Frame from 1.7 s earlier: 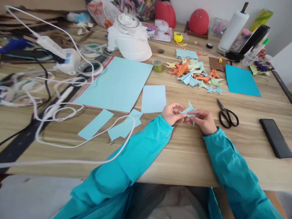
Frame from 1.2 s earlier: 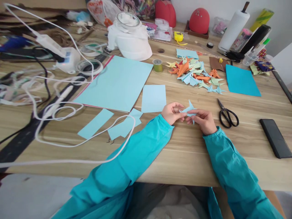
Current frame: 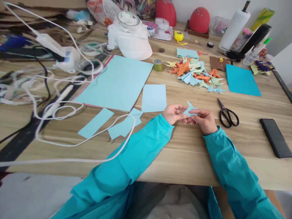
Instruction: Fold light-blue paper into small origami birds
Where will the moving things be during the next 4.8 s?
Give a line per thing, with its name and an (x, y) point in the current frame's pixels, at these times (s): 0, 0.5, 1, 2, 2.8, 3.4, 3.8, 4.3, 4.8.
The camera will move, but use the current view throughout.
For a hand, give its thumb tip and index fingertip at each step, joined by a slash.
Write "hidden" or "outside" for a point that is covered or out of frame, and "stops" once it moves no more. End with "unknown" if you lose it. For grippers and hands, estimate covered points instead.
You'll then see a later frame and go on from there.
light-blue origami bird: (190, 111) (191, 111) (191, 112) (191, 113) (190, 112) (189, 122) (191, 116) (188, 114) (187, 113)
left hand: (191, 117)/(188, 110) (190, 116)/(190, 107) (194, 122)/(190, 110) (185, 121)/(191, 109) (189, 118)/(190, 108) (189, 118)/(190, 110) (192, 117)/(191, 105) (191, 116)/(190, 111) (192, 119)/(191, 109)
right hand: (191, 116)/(189, 112) (193, 116)/(190, 111) (188, 121)/(187, 117) (192, 118)/(192, 113) (194, 117)/(190, 112) (192, 119)/(190, 117) (194, 111)/(194, 104) (192, 116)/(191, 103) (190, 118)/(191, 101)

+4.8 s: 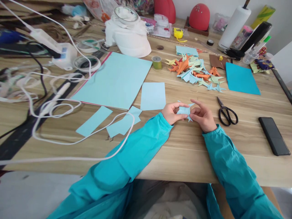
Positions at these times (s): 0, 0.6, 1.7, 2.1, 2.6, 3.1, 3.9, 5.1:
light-blue origami bird: (186, 111) (186, 111) (185, 111) (185, 112) (186, 109) (189, 106) (189, 106) (188, 108)
left hand: (191, 118)/(190, 107) (190, 117)/(190, 106) (190, 119)/(189, 107) (186, 117)/(188, 107) (187, 111)/(189, 106) (189, 111)/(187, 109) (192, 113)/(190, 111) (190, 112)/(181, 110)
right hand: (190, 116)/(191, 100) (189, 116)/(192, 99) (189, 117)/(191, 100) (188, 119)/(189, 102) (186, 118)/(185, 112) (189, 113)/(189, 111) (191, 111)/(193, 112) (188, 112)/(193, 113)

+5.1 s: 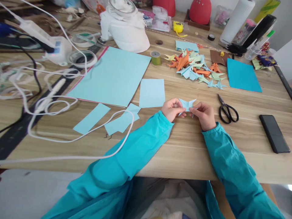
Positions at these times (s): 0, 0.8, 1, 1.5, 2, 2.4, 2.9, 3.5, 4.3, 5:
left hand: (190, 109)/(181, 108) (192, 109)/(181, 106) (192, 110)/(181, 106) (192, 110)/(181, 106) (192, 112)/(181, 106) (191, 112)/(183, 106) (189, 110)/(185, 104) (191, 113)/(185, 106) (188, 114)/(185, 106) (191, 116)/(186, 107)
right hand: (188, 109)/(193, 110) (190, 107)/(194, 110) (190, 108)/(194, 111) (189, 108)/(194, 111) (188, 111)/(192, 111) (189, 111)/(193, 108) (191, 109)/(194, 106) (188, 113)/(194, 106) (191, 112)/(195, 108) (188, 116)/(194, 110)

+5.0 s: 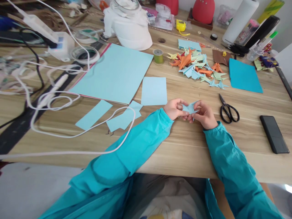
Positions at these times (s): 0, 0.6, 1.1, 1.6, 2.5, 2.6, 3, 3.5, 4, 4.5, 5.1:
light-blue origami bird: (190, 108) (190, 108) (189, 110) (189, 109) (190, 103) (190, 103) (188, 101) stops
left hand: (192, 115)/(187, 106) (193, 115)/(188, 106) (194, 116)/(189, 108) (193, 115)/(189, 107) (190, 107)/(188, 105) stops
right hand: (190, 115)/(196, 109) (190, 113)/(194, 109) (189, 114)/(193, 111) (188, 115)/(193, 111) (192, 109)/(194, 106) (192, 109)/(194, 108) (189, 113)/(191, 110) (190, 110)/(191, 107) stops

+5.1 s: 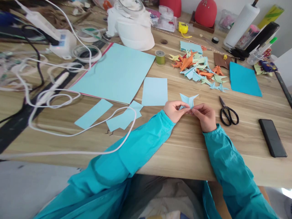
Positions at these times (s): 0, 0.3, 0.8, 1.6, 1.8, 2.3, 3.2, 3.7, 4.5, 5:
light-blue origami bird: (189, 102) (190, 102) (190, 102) (191, 103) (190, 103) (190, 104) (189, 105) (190, 107) (192, 106) (192, 107)
right hand: (191, 110)/(193, 110) (192, 109)/(195, 110) (192, 109)/(195, 109) (193, 108)/(198, 108) (192, 109)/(197, 108) (191, 110)/(197, 108) (194, 108)/(196, 107) (190, 113)/(194, 105) stops

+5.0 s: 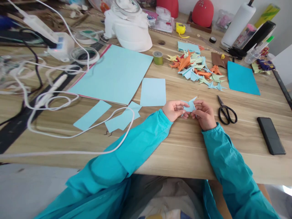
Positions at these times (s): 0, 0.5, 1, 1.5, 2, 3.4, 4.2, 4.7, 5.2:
right hand: (193, 111)/(193, 104) (190, 113)/(192, 105) (188, 114)/(190, 106) (190, 115)/(189, 105) stops

